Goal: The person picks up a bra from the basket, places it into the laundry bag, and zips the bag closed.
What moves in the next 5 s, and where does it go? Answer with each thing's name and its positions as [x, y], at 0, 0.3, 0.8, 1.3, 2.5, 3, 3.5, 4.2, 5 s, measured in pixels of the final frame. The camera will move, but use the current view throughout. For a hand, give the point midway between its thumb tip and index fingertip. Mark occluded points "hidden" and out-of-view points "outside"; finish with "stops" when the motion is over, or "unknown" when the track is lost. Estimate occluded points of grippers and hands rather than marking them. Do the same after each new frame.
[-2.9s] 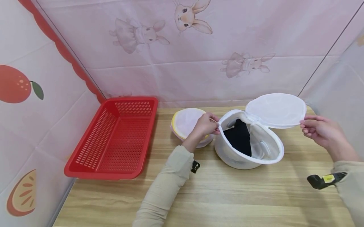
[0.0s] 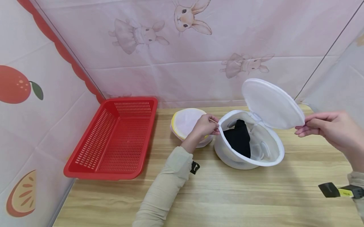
white mesh laundry bag: [252, 134] [251, 136] [251, 138] [250, 137] [250, 139] [249, 141] [249, 142] [249, 142] [253, 147]
left hand: [217, 124] [217, 124] [217, 124] [218, 123] [219, 128] [217, 131] [216, 132] [218, 129] [224, 128]
right hand: [297, 122] [295, 128] [287, 138] [281, 145] [279, 140] [277, 129] [272, 128] stops

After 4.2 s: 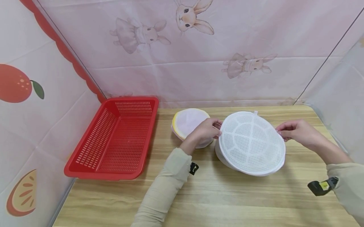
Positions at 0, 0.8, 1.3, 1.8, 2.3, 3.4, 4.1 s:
white mesh laundry bag: [251, 143] [254, 148] [256, 149] [255, 149] [256, 151] [253, 150] [251, 151]
left hand: [220, 129] [226, 129] [226, 130] [229, 126] [229, 130] [223, 130] [223, 132]

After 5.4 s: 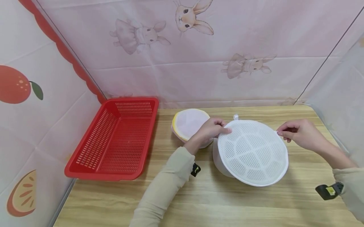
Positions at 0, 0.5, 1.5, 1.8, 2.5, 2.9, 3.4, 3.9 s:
left hand: [226, 131] [219, 127] [227, 124] [227, 129] [222, 126] [218, 124] stops
right hand: [275, 133] [278, 136] [277, 139] [278, 138] [277, 135] [283, 132] [282, 132] [280, 134]

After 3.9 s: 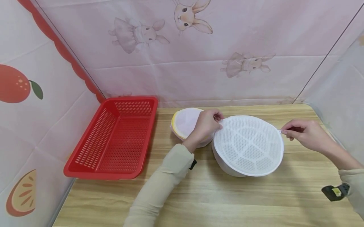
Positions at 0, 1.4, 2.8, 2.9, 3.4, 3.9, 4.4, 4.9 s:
left hand: [219, 123] [224, 128] [218, 126] [218, 128] [223, 124] [223, 125] [219, 126] [218, 122]

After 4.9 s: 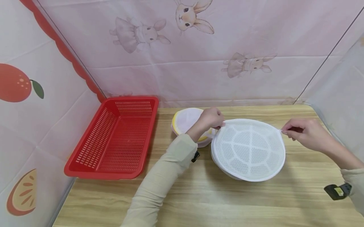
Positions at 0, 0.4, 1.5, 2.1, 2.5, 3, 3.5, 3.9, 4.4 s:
white mesh laundry bag: [249, 149] [252, 152] [260, 154] [258, 152] [254, 149] [254, 148] stops
left hand: [219, 123] [224, 128] [235, 131] [230, 127] [223, 125] [222, 127] [226, 123] [231, 121] [228, 121]
right hand: [281, 133] [282, 131] [277, 123] [275, 121] [279, 125] [281, 123] [279, 120] [273, 115] [270, 114]

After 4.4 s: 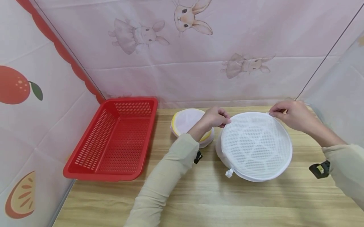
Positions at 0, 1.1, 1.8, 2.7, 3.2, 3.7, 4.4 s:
white mesh laundry bag: [255, 146] [248, 142] [251, 141] [255, 143] [255, 142] [251, 141] [248, 141]
left hand: [227, 121] [217, 119] [221, 119] [225, 120] [223, 119] [220, 118] [215, 121]
right hand: [269, 114] [276, 120] [276, 117] [270, 111] [269, 112] [272, 114] [276, 118]

